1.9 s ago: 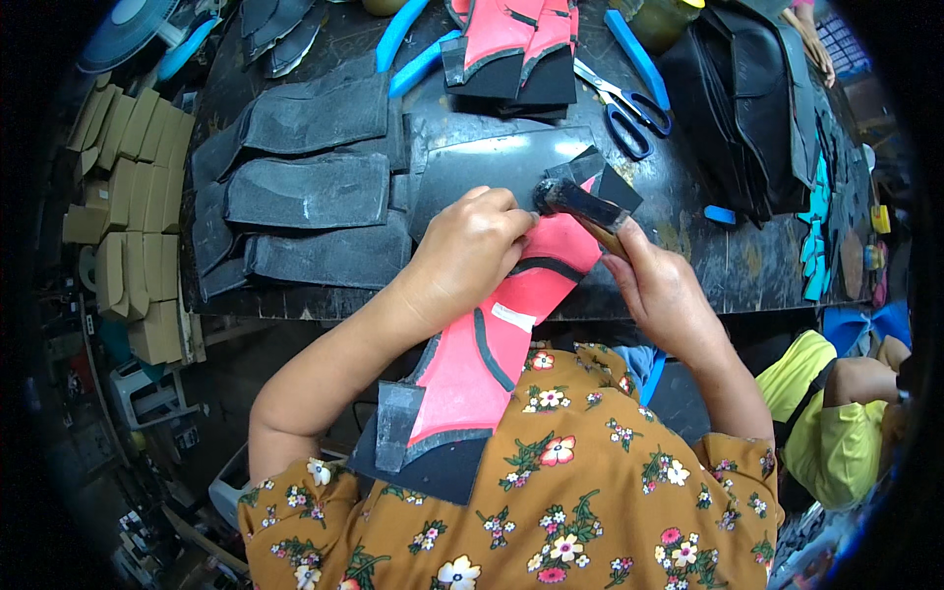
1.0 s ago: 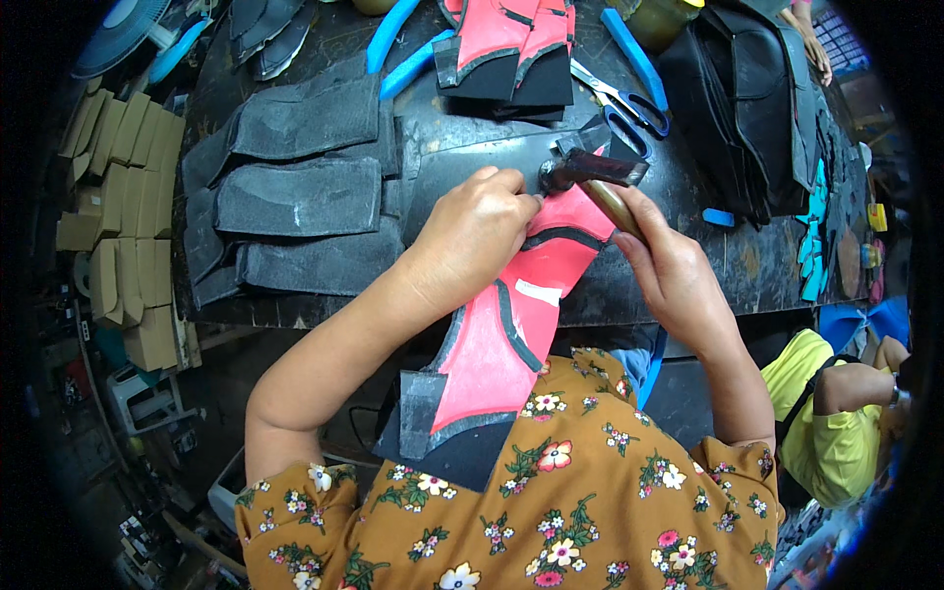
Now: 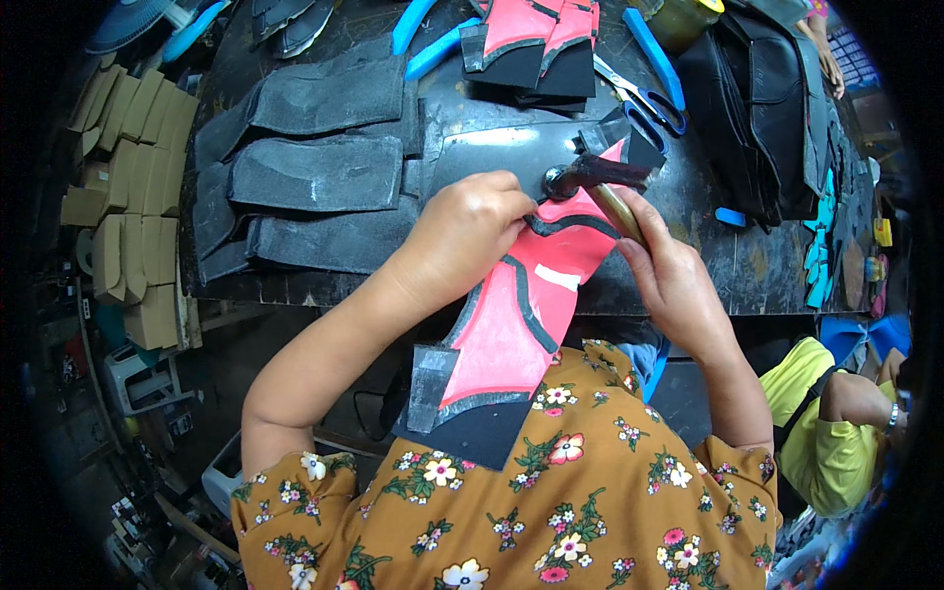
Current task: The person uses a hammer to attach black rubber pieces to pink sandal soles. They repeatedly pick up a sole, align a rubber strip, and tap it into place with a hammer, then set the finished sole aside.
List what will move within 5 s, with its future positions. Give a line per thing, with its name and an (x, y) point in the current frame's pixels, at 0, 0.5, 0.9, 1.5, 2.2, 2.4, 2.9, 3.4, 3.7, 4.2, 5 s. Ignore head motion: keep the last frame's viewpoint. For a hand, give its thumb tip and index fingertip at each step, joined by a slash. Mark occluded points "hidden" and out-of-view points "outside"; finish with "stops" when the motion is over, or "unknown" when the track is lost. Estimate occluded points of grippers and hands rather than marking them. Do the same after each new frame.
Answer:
hammer with wooden handle: (612, 204) (608, 220) (641, 216) (622, 192) (623, 192) (608, 203) (605, 222) (605, 236) (637, 197) (631, 193) (631, 186)
pink and black shoe piece: (531, 286) (543, 287) (562, 258) (562, 255) (559, 254) (557, 252) (556, 249) (562, 244) (588, 211) (592, 214) (596, 195)
left hand: (515, 221)/(528, 205) (526, 225)/(528, 205) (543, 196)/(544, 176) (541, 203)/(549, 190) (532, 211)/(539, 194) (531, 214)/(536, 199) (525, 229)/(524, 212) (520, 236)/(523, 219) (550, 191)/(549, 183) (552, 216)/(550, 196) (557, 196)/(544, 168)
right hand: (621, 247)/(626, 192) (625, 258)/(625, 204) (645, 252)/(651, 202) (636, 226)/(637, 167) (628, 233)/(634, 173) (619, 243)/(620, 180) (611, 251)/(607, 187) (609, 256)/(604, 195) (630, 237)/(634, 174) (634, 233)/(637, 174) (638, 219)/(639, 160)

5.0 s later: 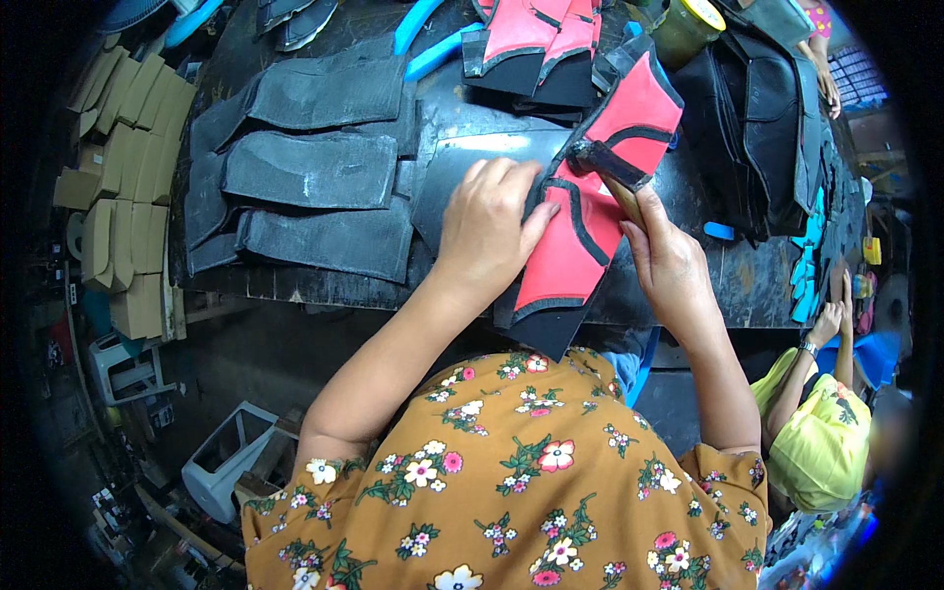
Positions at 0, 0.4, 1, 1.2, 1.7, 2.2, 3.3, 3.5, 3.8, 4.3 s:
hammer with wooden handle: (622, 196) (651, 216) (630, 206) (634, 190) (615, 196) (613, 204) (593, 215) (602, 212) (585, 222) (590, 229)
pink and black shoe piece: (587, 204) (607, 212) (594, 206) (595, 206) (590, 205) (588, 209) (601, 173) (595, 188) (597, 176) (602, 175)
left hand: (549, 203)/(537, 175) (565, 213)/(557, 195) (547, 205)/(546, 185) (547, 208)/(551, 191) (540, 214)/(539, 194) (543, 222)/(542, 203) (519, 230)/(512, 208) (518, 236)/(512, 221) (511, 238)/(507, 224) (511, 239)/(494, 227)
right hand: (628, 229)/(632, 171) (647, 250)/(652, 210) (633, 244)/(641, 190) (629, 230)/(637, 171) (622, 233)/(625, 181) (619, 241)/(627, 190) (603, 249)/(607, 194) (600, 251)/(607, 190) (598, 259)/(598, 204) (589, 266)/(594, 207)

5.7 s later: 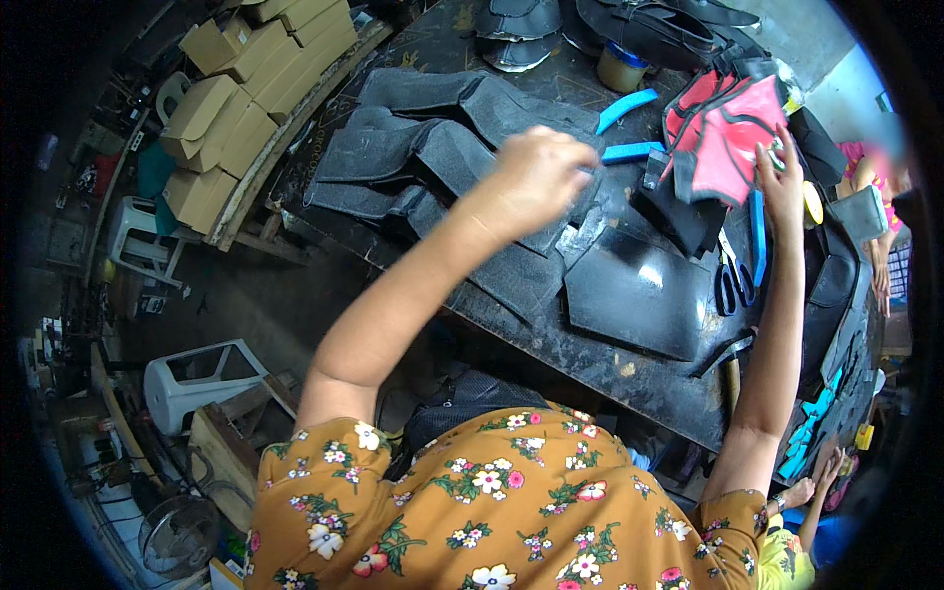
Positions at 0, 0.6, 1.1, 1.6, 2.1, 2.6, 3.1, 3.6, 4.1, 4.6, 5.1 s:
hammer with wooden handle: (732, 381) (732, 381) (732, 381) (732, 381) (732, 381) (727, 380) (708, 351) (726, 341) (705, 346) (701, 343) (720, 342)
pink and black shoe piece: (729, 140) (715, 174) stops
pink and black shoe piece: (443, 159) (457, 170) (171, 92) (340, 132) (588, 339) (564, 346) (555, 351) (561, 362) (563, 358) (565, 360) (601, 363)
left hand: (585, 183)/(590, 157) (451, 117)/(443, 119) unknown
right hand: (755, 144)/(774, 122) (519, 265)/(539, 158) (520, 258)/(524, 185) (570, 306)/(574, 217) (707, 338)/(706, 321) (721, 396)/(740, 385) (697, 377)/(721, 343) (714, 367)/(737, 329) (692, 368)/(715, 338) (692, 370)/(714, 336) (709, 365)/(728, 339)

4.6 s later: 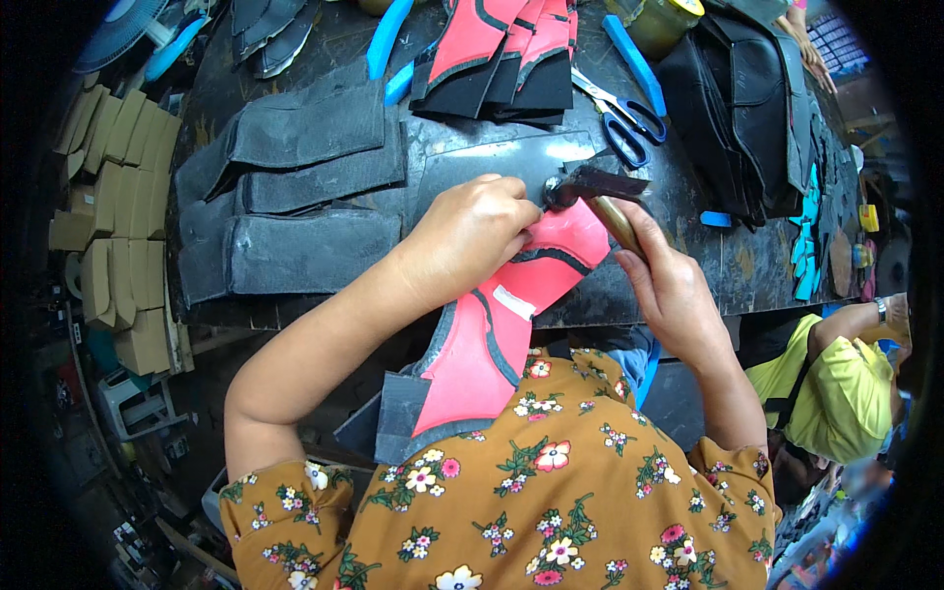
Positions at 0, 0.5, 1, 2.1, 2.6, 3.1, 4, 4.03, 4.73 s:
hammer with wooden handle: (614, 220) (642, 204) (625, 199) (604, 227) (640, 231) (643, 231) (625, 220) (625, 218) (609, 226)
pink and black shoe piece: (494, 299) (535, 282) (534, 287) (535, 284) (550, 266) stops
left hand: (520, 235)/(529, 219) (552, 206)/(555, 185) (539, 221)/(550, 200) (518, 230)/(519, 202) (530, 214)/(535, 191) (544, 215)/(553, 195) (538, 231)/(546, 205) (538, 230)/(547, 205) (530, 242)/(522, 207)
right hand: (619, 256)/(626, 204) (642, 237)/(651, 196) (633, 238)/(640, 188) (612, 265)/(615, 218) (644, 262)/(650, 222) (642, 261)/(649, 226) (630, 250)/(635, 208) (629, 250)/(635, 207) (616, 260)/(620, 207)

